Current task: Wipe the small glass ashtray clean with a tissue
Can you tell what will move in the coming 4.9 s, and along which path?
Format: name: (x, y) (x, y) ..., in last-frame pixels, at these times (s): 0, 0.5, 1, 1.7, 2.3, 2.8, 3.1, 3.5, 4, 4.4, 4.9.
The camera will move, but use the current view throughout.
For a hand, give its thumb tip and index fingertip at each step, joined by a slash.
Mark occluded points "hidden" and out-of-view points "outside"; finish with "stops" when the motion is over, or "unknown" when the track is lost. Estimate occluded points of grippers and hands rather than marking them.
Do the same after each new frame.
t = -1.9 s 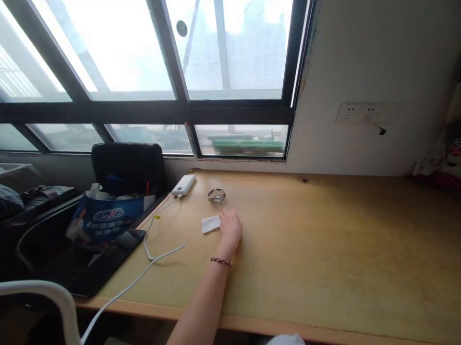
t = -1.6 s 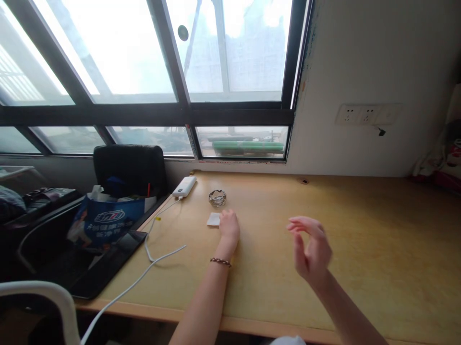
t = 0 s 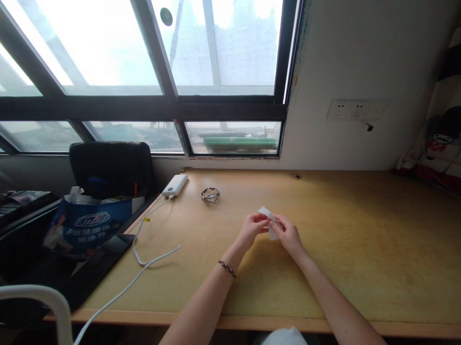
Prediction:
white tissue: (269, 222) (273, 218) (272, 222) (282, 219) (281, 218) (276, 218) (276, 218) (278, 221) (278, 228) (278, 231) (275, 233)
small glass ashtray: (210, 196) (210, 196) (210, 196) (211, 194) (238, 191) (272, 211) (272, 211) (276, 214) (277, 220) stops
left hand: (271, 220)/(272, 219) (266, 217)/(265, 218) (269, 221)/(268, 215) (219, 198)/(213, 193) (240, 204)/(239, 202) (269, 227)/(269, 225) (267, 224)/(270, 220) (270, 226)/(262, 204) (277, 237)/(273, 214) (277, 233)/(276, 219) (271, 224)/(278, 222)
right hand: (272, 223)/(270, 216) (281, 217)/(276, 214) (278, 222)/(275, 217) (286, 216)/(287, 214) (284, 216)/(284, 211) (282, 217)/(282, 208) (282, 218)/(279, 209) (280, 219)/(277, 215) (279, 220)/(278, 226) (280, 219)/(279, 229) (276, 221)/(277, 229)

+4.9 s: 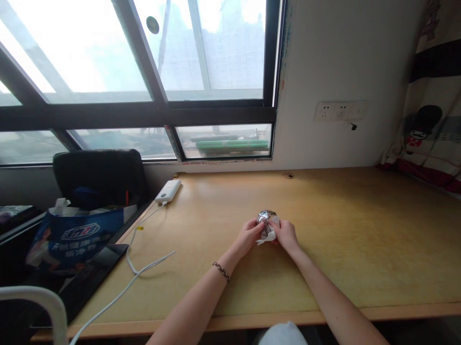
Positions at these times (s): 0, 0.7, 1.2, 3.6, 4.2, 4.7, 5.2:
left hand: (264, 223)/(272, 221) (267, 226)/(273, 221) (268, 233)/(266, 212) (266, 228)/(267, 220) (266, 225)/(266, 211) (267, 235)/(268, 219) (264, 224)/(269, 216)
right hand: (270, 221)/(271, 228) (272, 220)/(272, 227) (267, 228)/(265, 231) (265, 230)/(265, 232) (273, 227)/(271, 231) (266, 231)/(264, 234) unknown

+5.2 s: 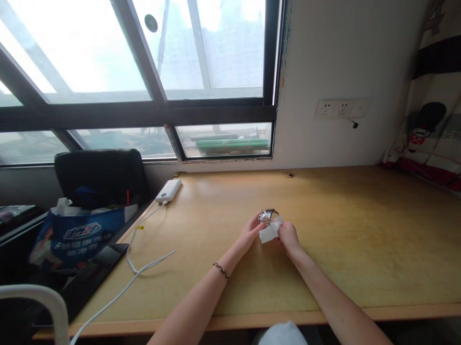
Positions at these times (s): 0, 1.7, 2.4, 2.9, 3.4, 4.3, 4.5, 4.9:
white tissue: hidden (266, 237) (269, 232) (271, 233) (267, 235) (272, 239) (273, 241) (274, 229)
small glass ashtray: (269, 219) (263, 222) (261, 223) (260, 224) (265, 243) (263, 222) (267, 220) (276, 213)
left hand: (264, 223)/(269, 216) (250, 213)/(266, 219) (251, 214)/(267, 222) (247, 212)/(264, 216) (259, 220)/(261, 243) (257, 218)/(262, 217) (270, 233)/(262, 211) (271, 228)/(277, 224)

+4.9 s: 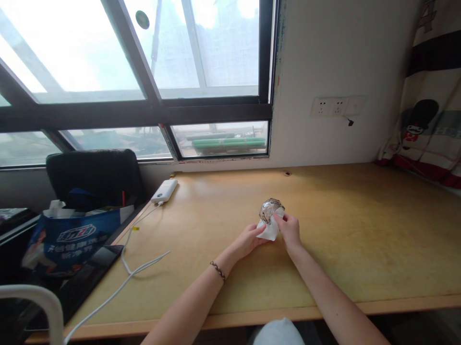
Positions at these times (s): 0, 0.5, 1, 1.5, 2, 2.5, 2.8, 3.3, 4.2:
white tissue: (269, 227) (265, 232) (263, 211) (264, 223) (255, 203) (262, 205) (260, 214) (257, 212) (256, 209)
small glass ashtray: (272, 212) (271, 219) (269, 221) (267, 223) (262, 221) (274, 211) (264, 216) (261, 215) (266, 217)
left hand: (266, 226)/(273, 222) (261, 224)/(264, 228) (258, 218)/(264, 211) (261, 219)/(269, 220) (257, 218)/(260, 212) (262, 225)/(266, 212) (255, 217)/(267, 217) (251, 215)/(259, 210) (261, 227)/(264, 215)
right hand: (276, 215)/(274, 218) (276, 215)/(274, 215) (276, 216)/(272, 217) (271, 216)/(270, 203) (268, 217)/(263, 218) (283, 208)/(279, 207) (267, 220)/(264, 223) (258, 228)/(265, 206) (263, 225)/(270, 204)

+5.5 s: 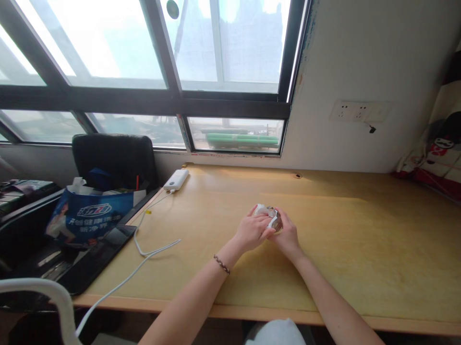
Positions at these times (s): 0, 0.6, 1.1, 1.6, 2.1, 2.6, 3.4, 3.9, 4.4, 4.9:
white tissue: (265, 215) (266, 225) (265, 215) (265, 218) (261, 206) (268, 225) (263, 228) (263, 219) (261, 219) (263, 224)
small glass ashtray: (272, 219) (272, 219) (271, 219) (271, 219) (274, 218) (284, 212) (270, 218) (281, 212) (269, 217) (269, 218)
left hand: (274, 230)/(276, 229) (268, 221)/(268, 234) (267, 226)/(273, 227) (265, 228)/(268, 236) (265, 225)/(275, 213) (262, 217)/(269, 216) (255, 209)/(274, 211) (253, 207)/(269, 207) (255, 207)/(269, 208) (259, 212)/(270, 211)
right hand: (267, 229)/(275, 208) (270, 228)/(276, 207) (269, 230)/(274, 208) (267, 229)/(276, 208) (268, 227)/(281, 206) (275, 220)/(294, 203) (265, 229)/(280, 208) (273, 220)/(291, 205) (268, 228)/(282, 206) (283, 217)/(280, 205)

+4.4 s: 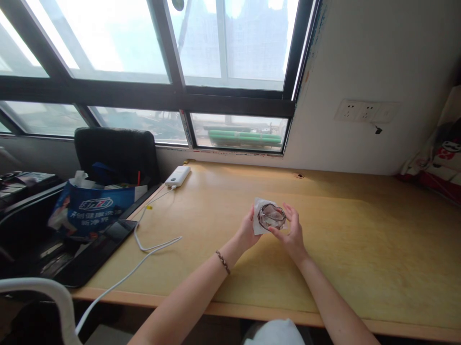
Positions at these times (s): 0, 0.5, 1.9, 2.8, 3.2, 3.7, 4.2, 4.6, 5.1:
left hand: (257, 206)/(271, 207) (261, 211)/(272, 210) (257, 209)/(268, 211) (256, 208)/(275, 212) (257, 210)/(268, 210) (261, 209)/(277, 215) (258, 211)/(269, 214) (257, 207)/(271, 213) (256, 207)/(270, 207)
right hand: (270, 228)/(284, 206) (285, 217)/(282, 205) (269, 224)/(276, 209) (282, 216)/(278, 209) (266, 229)/(274, 210) (276, 224)/(274, 208) (268, 225)/(277, 208) (268, 233)/(274, 209) (277, 218)/(275, 206)

